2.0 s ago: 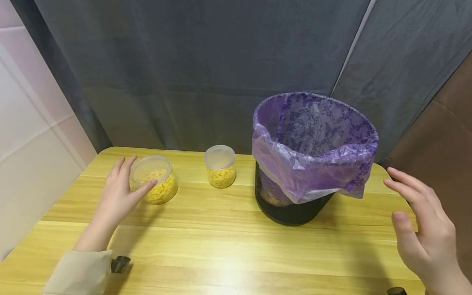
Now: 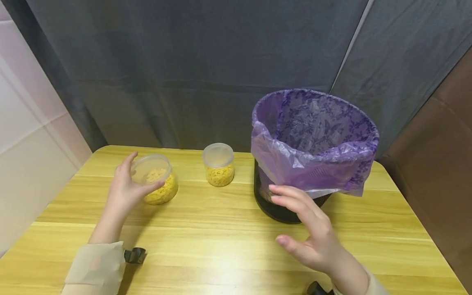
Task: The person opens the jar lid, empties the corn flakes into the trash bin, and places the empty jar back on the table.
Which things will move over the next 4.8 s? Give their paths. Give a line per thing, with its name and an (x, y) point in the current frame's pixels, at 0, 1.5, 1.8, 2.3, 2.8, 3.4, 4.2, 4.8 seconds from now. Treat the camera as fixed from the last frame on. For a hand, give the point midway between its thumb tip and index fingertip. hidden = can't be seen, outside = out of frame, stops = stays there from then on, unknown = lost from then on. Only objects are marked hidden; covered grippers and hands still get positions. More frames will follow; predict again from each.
large clear jar of corn flakes: (156, 180) (177, 186) (181, 188) (188, 193) (197, 202) (211, 212) (220, 221) (227, 226)
large clear plastic jar lid: (150, 170) (172, 175) (176, 176) (183, 182) (194, 190) (208, 201) (218, 212) (226, 216)
left hand: (141, 165) (162, 170) (166, 172) (173, 178) (183, 188) (196, 199) (207, 210) (214, 214)
right hand: (264, 215) (236, 211) (235, 210) (231, 211) (228, 211) (224, 214) (222, 218) (228, 222)

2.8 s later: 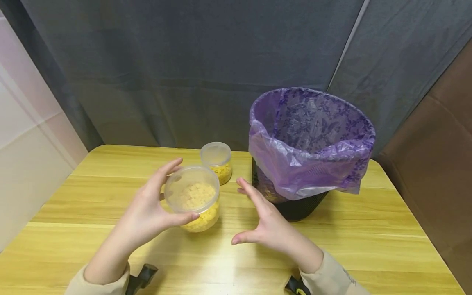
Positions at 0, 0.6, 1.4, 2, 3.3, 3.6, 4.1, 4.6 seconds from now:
large clear jar of corn flakes: (195, 201) (208, 211) (218, 220) (225, 225) (244, 247) stops
large clear plastic jar lid: (192, 189) (206, 200) (216, 210) (224, 215) (246, 240) stops
left hand: (181, 187) (194, 198) (205, 209) (212, 213) (234, 236) (234, 237) stops
right hand: (225, 210) (222, 213) (220, 217) (226, 221) (244, 241) stops

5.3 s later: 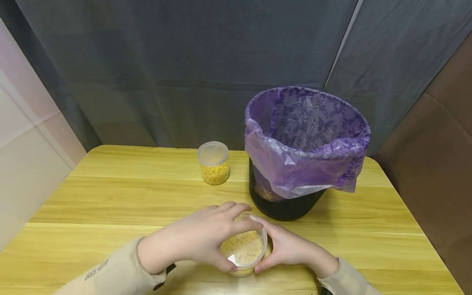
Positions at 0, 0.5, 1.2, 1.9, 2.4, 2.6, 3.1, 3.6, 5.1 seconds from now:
left hand: (239, 247) (240, 252) (242, 253) (243, 253) (244, 251) (244, 251) (245, 248) (248, 244) (237, 258)

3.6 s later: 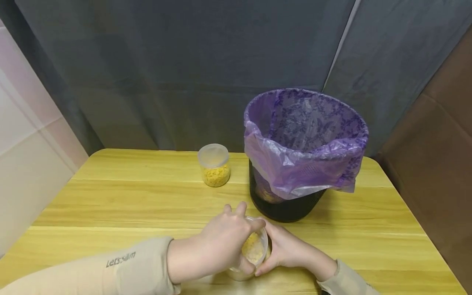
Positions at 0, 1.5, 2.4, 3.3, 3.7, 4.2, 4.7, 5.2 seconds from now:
left hand: (248, 245) (237, 258) (236, 258) (240, 257) (244, 254) (239, 261) stops

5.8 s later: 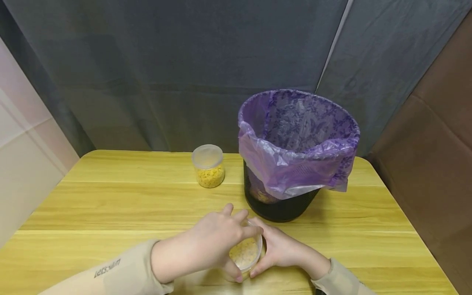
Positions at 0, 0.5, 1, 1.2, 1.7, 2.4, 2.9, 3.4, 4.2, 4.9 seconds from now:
large clear plastic jar lid: (239, 247) (238, 247) (239, 247) (238, 246) (238, 246) (238, 246) (238, 245) (238, 244) (239, 239) (234, 224)
left hand: (242, 256) (242, 251) (234, 258) (230, 262) (229, 258) (236, 254) (240, 253) (241, 249) (240, 237) (237, 223)

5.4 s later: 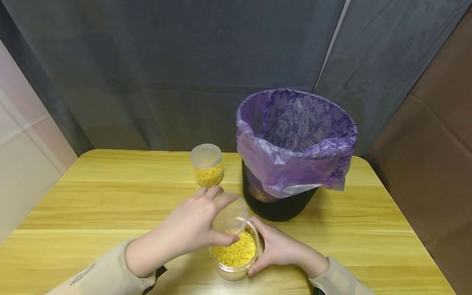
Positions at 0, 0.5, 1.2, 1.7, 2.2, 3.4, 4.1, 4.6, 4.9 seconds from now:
large clear plastic jar lid: (224, 216) (213, 213) (199, 206) (193, 206) (193, 211) (193, 224) stops
left hand: (227, 215) (216, 209) (202, 203) (197, 202) (196, 207) (194, 222) (194, 226) stops

